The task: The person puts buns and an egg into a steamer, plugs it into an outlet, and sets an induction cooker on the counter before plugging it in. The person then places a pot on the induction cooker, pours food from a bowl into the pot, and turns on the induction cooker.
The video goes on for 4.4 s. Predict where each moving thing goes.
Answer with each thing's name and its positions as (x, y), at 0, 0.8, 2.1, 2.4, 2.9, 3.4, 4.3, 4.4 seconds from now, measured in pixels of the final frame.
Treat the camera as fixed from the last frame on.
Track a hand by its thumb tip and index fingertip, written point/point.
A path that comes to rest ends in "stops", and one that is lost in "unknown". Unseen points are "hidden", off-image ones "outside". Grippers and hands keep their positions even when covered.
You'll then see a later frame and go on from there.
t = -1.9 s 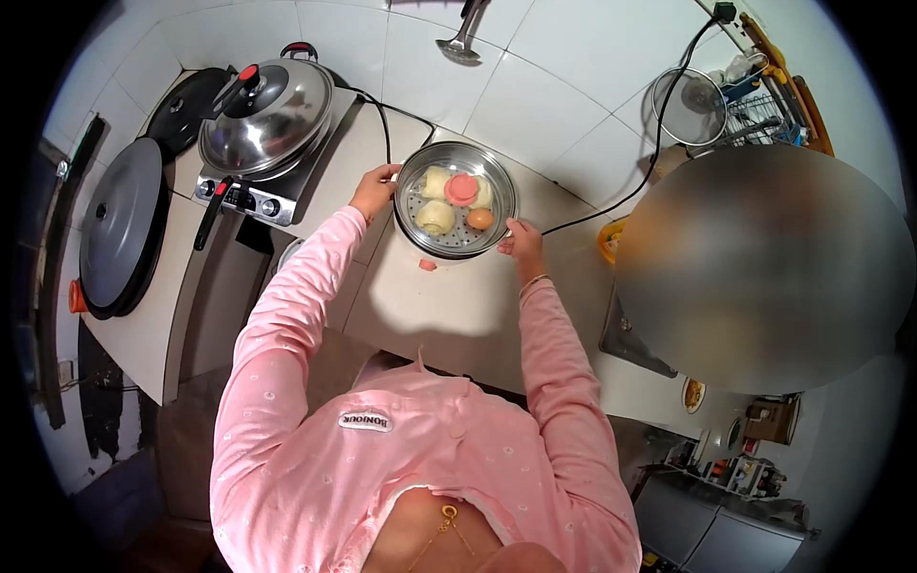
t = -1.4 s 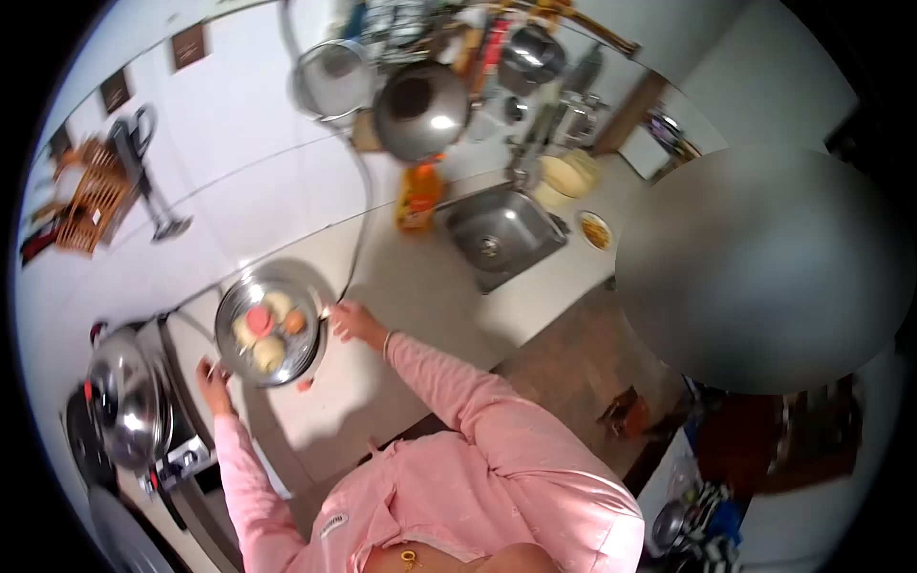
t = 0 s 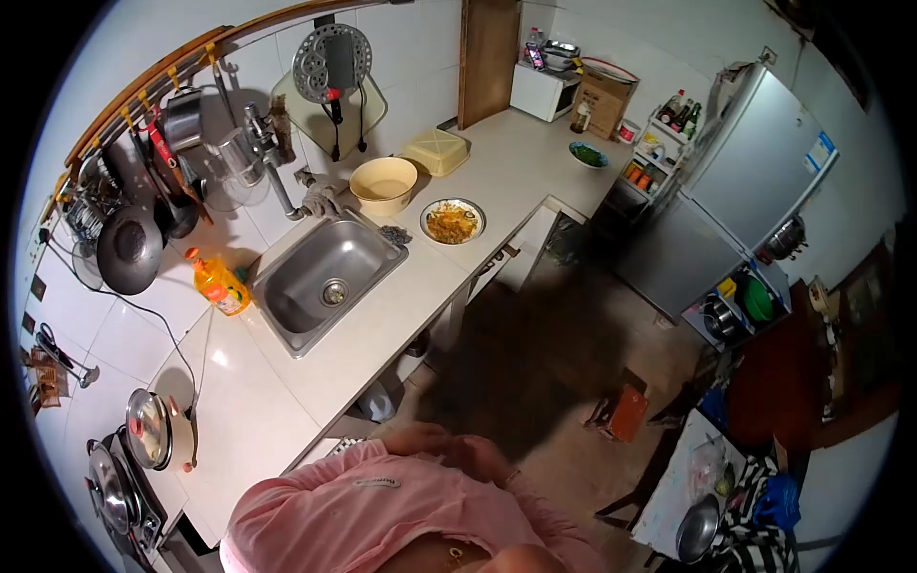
yellow square plastic basket: (436, 152) (436, 152) (436, 152) (435, 152) (435, 139) (500, 135) (451, 135) (438, 141)
left hand: (445, 440)/(450, 443) (520, 243)/(526, 244) (445, 164)/(438, 170) (436, 162)/(424, 169) (445, 144)/(427, 148) (514, 151)/(492, 143) (467, 146)/(446, 141) (452, 145)/(432, 145)
right hand: (465, 440)/(453, 442) (543, 280)/(535, 283) (485, 146)/(482, 153) (461, 142)/(461, 145) (463, 134)/(460, 138) (529, 132)/(525, 134) (479, 125)/(477, 127) (462, 129)/(460, 132)

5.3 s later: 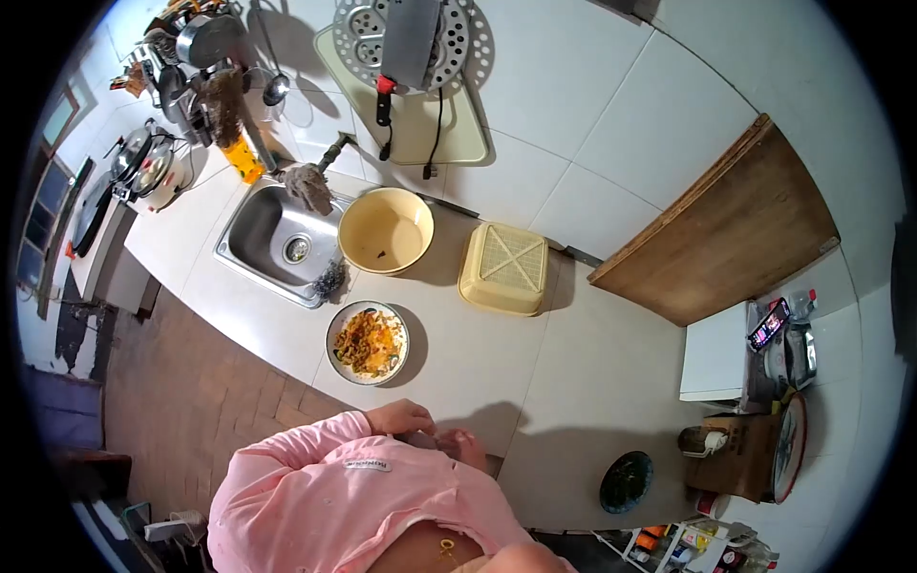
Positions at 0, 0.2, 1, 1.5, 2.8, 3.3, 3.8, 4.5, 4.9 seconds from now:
left hand: (428, 426)/(430, 432) (440, 426)/(440, 433) (353, 536)/(352, 509) (310, 567)/(301, 555) outside outside outside outside outside
right hand: (459, 432)/(448, 429) (437, 429)/(427, 427) (344, 480)/(334, 483) (289, 515)/(293, 531) outside outside outside outside outside

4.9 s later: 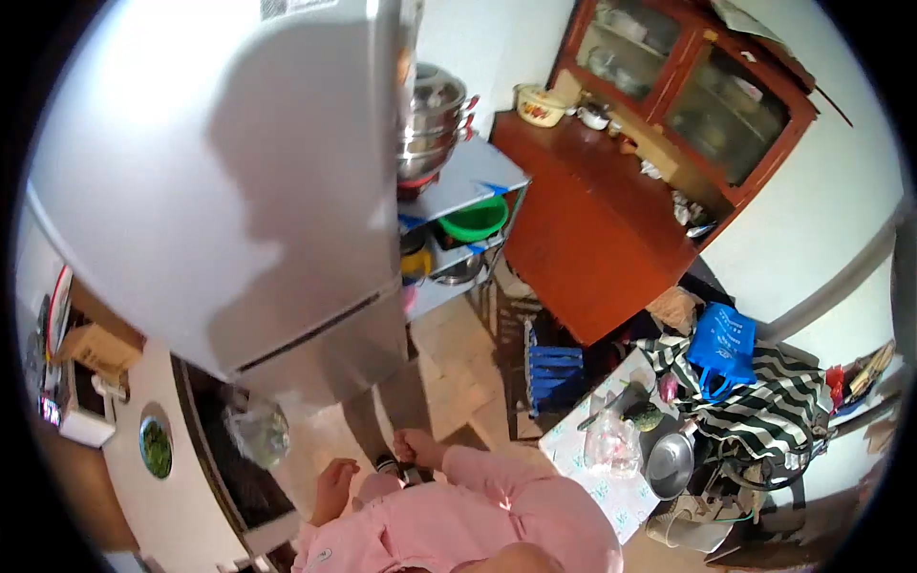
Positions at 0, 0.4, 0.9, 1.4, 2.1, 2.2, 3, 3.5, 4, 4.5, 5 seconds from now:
green plastic colander: (474, 218) (474, 218) (474, 218) (483, 224) (484, 230) (492, 241) (531, 144) (499, 144) stops
left hand: (347, 467)/(352, 465) (371, 380)/(381, 384) (473, 293)/(479, 303) (495, 253)/(497, 265) (478, 251)/(483, 262) (478, 240)/(485, 253) (487, 221)/(493, 234) (471, 221)/(476, 232) (462, 230)/(459, 237) (467, 236)/(459, 241) (466, 241)/(456, 246)
right hand: (399, 439)/(402, 440) (448, 368)/(442, 369) (499, 292)/(495, 295) (493, 225)/(489, 229) (497, 229)/(499, 234) (515, 250)/(517, 259) (553, 152)/(551, 154) (519, 151)/(514, 157) (505, 219)/(503, 225) (487, 213)/(489, 218) (494, 214)/(497, 221)

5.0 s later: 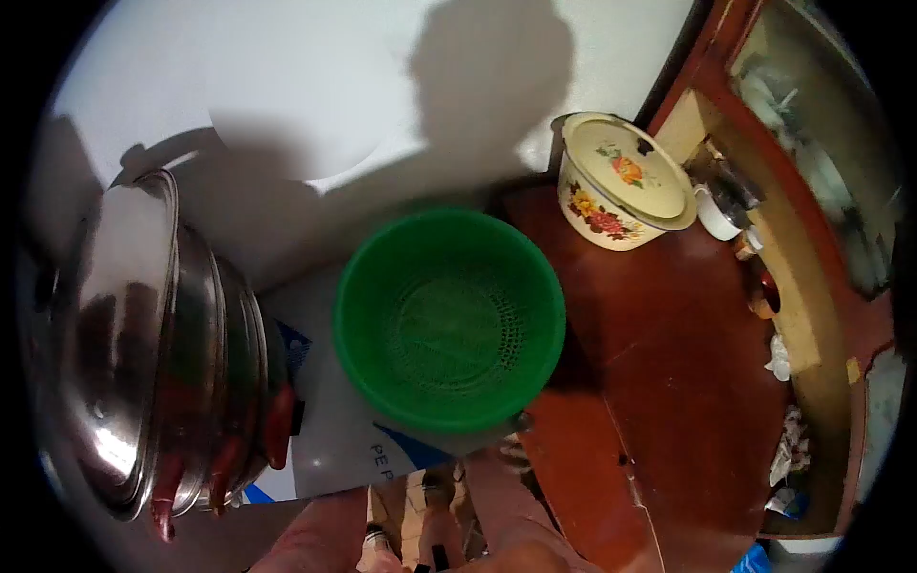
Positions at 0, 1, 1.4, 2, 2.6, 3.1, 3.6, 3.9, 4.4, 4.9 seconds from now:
black induction cooker: hidden (393, 535) outside outside hidden hidden hidden hidden hidden hidden
left hand: (395, 462)/(383, 457) (365, 564)/(345, 545) outside outside unknown
right hand: (459, 417)/(468, 418) (425, 517)/(450, 515) outside outside unknown

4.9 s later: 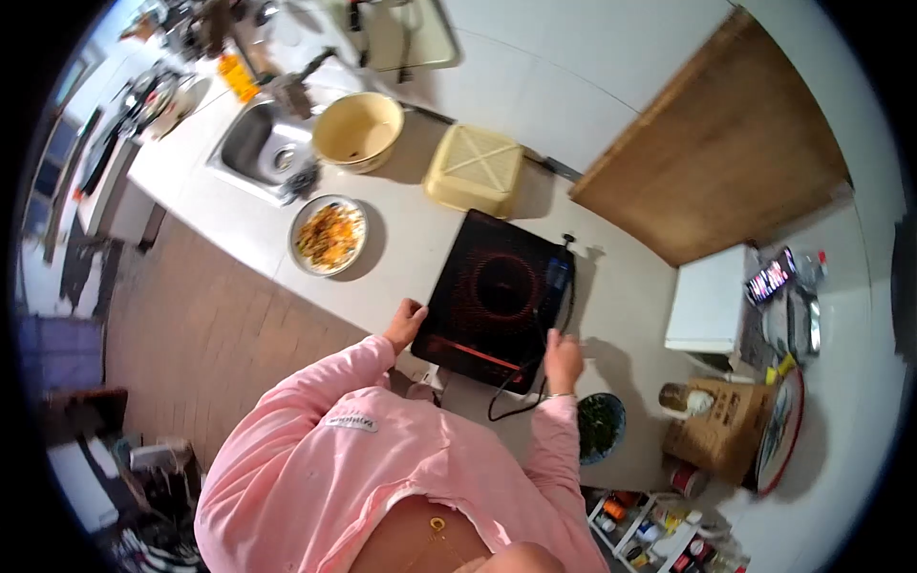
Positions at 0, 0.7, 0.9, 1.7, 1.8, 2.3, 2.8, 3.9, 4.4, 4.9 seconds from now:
black power plug with cord: (569, 239) (592, 247) (668, 239) hidden hidden hidden (792, 114) (691, 172) (629, 267) (546, 328)
left hand: (427, 310)/(420, 307) (343, 366)/(346, 367) (341, 365)/(345, 366) (305, 321)/(311, 322) (303, 322)/(307, 324) (303, 304)/(307, 307) (311, 310)/(315, 311) (323, 298)/(329, 301) (307, 273)/(310, 267) (311, 270)/(316, 261)
right hand: (555, 331)/(563, 343) (589, 254)/(591, 262) (659, 247)/(650, 258) unknown

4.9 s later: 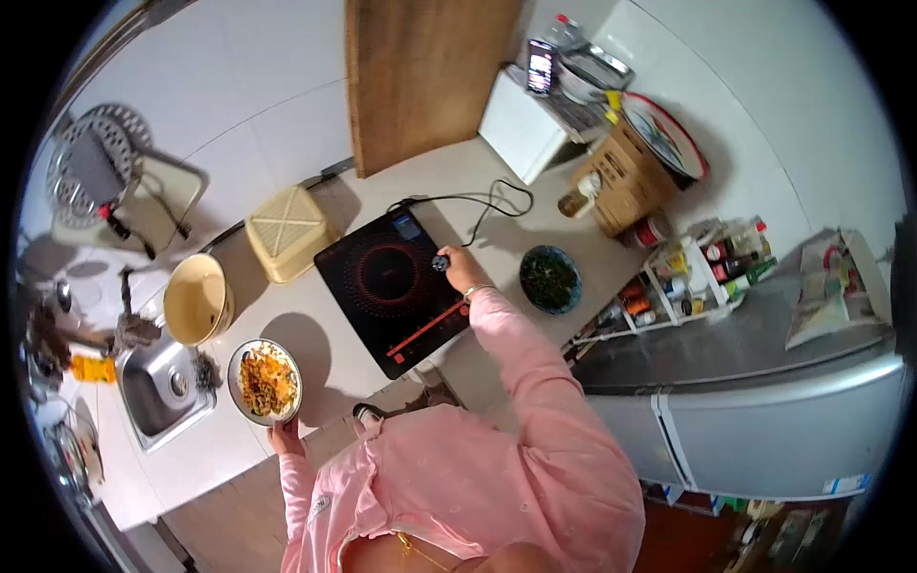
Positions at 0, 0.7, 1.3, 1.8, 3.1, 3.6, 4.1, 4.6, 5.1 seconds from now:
white bowl of orange food: (265, 382) (532, 231) (602, 248) (600, 242) (580, 250) (580, 250) hidden hidden hidden
round yellow basin: (198, 299) (198, 299) (198, 299) (198, 299) (198, 299) (198, 304) (174, 370) (149, 435) (137, 405)
left hand: (278, 415)/(274, 406) (512, 254)/(513, 247) (589, 249)/(588, 250) (585, 243)/(583, 244) (239, 349)/(248, 350) (208, 328)/(212, 320) (190, 410)/(190, 394) (166, 462)/(166, 453) (148, 430)/(148, 421)
right hand: (451, 263)/(441, 254) (449, 273)/(446, 262) (462, 265)/(455, 256) (468, 255)/(462, 248) (447, 269)/(444, 263) (450, 262)/(452, 255) (446, 263)/(448, 255) (454, 264)/(453, 257) (503, 260)/(509, 245)

